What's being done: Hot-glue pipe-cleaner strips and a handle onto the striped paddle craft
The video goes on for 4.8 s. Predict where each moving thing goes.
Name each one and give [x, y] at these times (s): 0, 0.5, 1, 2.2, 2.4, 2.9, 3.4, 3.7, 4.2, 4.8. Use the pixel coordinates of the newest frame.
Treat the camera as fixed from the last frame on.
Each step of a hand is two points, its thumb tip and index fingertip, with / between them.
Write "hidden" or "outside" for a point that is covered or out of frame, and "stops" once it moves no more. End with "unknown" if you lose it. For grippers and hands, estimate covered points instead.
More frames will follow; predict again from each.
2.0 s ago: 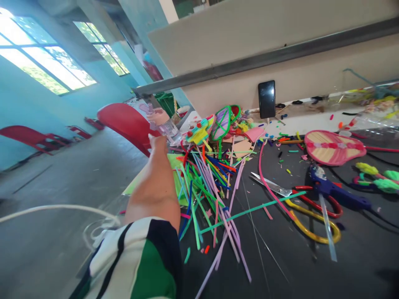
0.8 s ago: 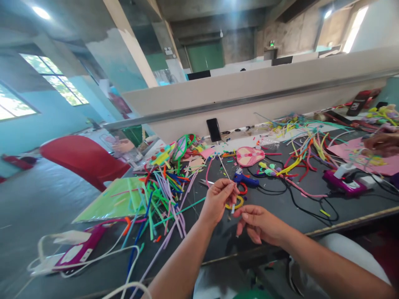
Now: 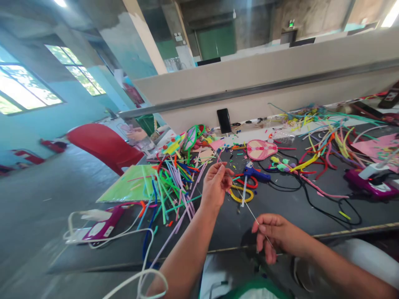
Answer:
thin metal wire: [241, 196] [236, 212] [233, 215] [232, 217] [231, 217] [230, 241] [220, 265] [222, 263] [229, 266] [230, 265]
left hand: [225, 167]/[226, 166] [209, 170]/[203, 153] [203, 171]/[205, 162] [204, 176]/[207, 171] [203, 176]/[204, 173] [184, 183]/[184, 181] [178, 207]/[178, 203] [186, 216]/[188, 209] [191, 221]/[193, 213] [190, 229]/[196, 217]
right hand: [258, 228]/[254, 232] [260, 249]/[256, 255] [259, 252]/[255, 258] [256, 252]/[253, 259] [257, 254]/[252, 260] outside outside outside outside outside

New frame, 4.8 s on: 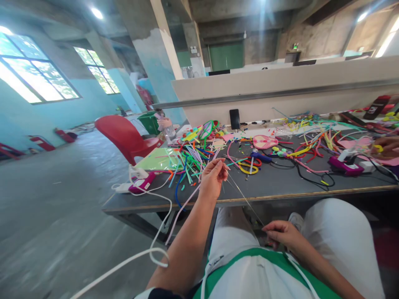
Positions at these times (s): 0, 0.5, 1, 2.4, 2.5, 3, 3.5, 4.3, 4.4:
pink striped paddle craft: [265, 142] [265, 142] [265, 142] [267, 128] [267, 127] [271, 196] [252, 228] stops
thin metal wire: [243, 196] [248, 161] [255, 192] [235, 143] [233, 141] [266, 170] [253, 207] stops
left hand: [223, 162]/[225, 160] [243, 163]/[245, 165] [268, 179]/[265, 185] [235, 146]/[233, 150] [235, 144]/[232, 148] [253, 173]/[253, 176] [239, 205]/[241, 207] stops
right hand: [265, 233]/[263, 232] [272, 195]/[266, 188] [267, 176]/[268, 178] unknown

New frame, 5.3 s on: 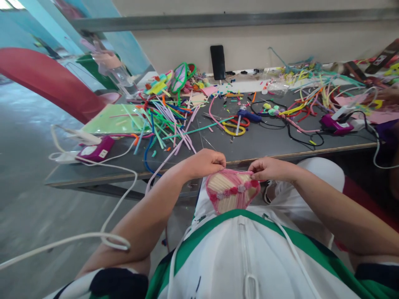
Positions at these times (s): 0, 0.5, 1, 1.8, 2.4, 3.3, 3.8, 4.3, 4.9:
left hand: [221, 169]/[224, 171] [224, 169]/[226, 171] [223, 169]/[225, 171] [229, 169]/[229, 170] [230, 169]/[231, 169] [227, 167]/[227, 170] stops
right hand: [251, 180]/[249, 180] [248, 181]/[249, 181] [244, 173]/[241, 170] [245, 180]/[241, 174] [244, 182]/[238, 172] [251, 176]/[248, 171] [259, 175]/[251, 173] [261, 176]/[251, 176] [253, 173]/[246, 171]

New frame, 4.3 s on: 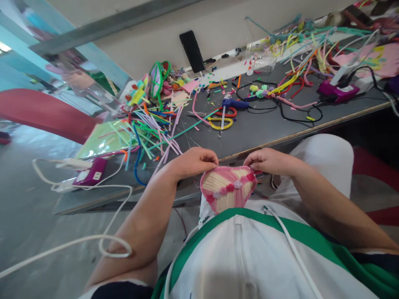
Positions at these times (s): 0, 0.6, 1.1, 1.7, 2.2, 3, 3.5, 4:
thin metal wire: [231, 166] [227, 165] [227, 165] [227, 167] [226, 168] [225, 168] [226, 168] [214, 171]
left hand: [215, 167]/[218, 169] [213, 167]/[216, 169] [212, 168]/[214, 169] [211, 170]/[212, 172] [210, 171]/[212, 172] [212, 170]/[216, 171] [214, 170]/[216, 172] [207, 174]/[207, 175]
right hand: [254, 169]/[245, 171] [245, 168]/[237, 166] [249, 170]/[237, 163] [254, 165]/[245, 165] [256, 169]/[247, 168] [235, 168]/[234, 170] [237, 168]/[235, 170] [248, 180]/[246, 175]

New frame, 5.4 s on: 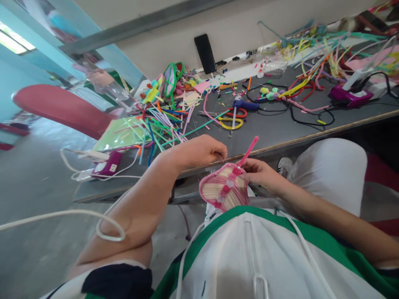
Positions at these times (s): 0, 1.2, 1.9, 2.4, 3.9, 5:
pink striped paddle craft: [225, 188] [225, 188] [230, 189] [234, 188] [243, 166] [197, 136]
thin metal wire: [226, 162] [227, 160] hidden hidden [203, 150] [179, 156]
left hand: [219, 158]/[224, 164] [219, 157]/[224, 163] [220, 168]/[224, 170] [227, 166]/[230, 167] [199, 151]/[204, 152] [175, 163]/[180, 162]
right hand: [240, 178]/[235, 169] [246, 178]/[235, 165] [253, 179]/[244, 167] [283, 153]/[277, 144] [259, 150]/[257, 150] [223, 138]/[217, 135]

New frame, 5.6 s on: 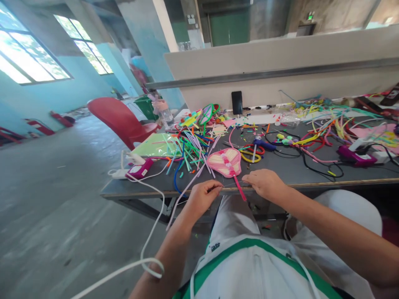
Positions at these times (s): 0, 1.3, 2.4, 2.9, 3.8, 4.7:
pink striped paddle craft: [226, 162] [226, 168] [235, 192] stops
thin metal wire: [232, 188] [205, 172] [231, 167] stops
left hand: [221, 187]/[224, 189] [203, 174]/[203, 174] [228, 171]/[228, 172] [221, 173]/[226, 171] [220, 173]/[223, 172] [222, 171]/[226, 169]
right hand: [248, 182]/[243, 181] [241, 172]/[246, 176] [240, 167]/[236, 167] [242, 166]/[238, 168] stops

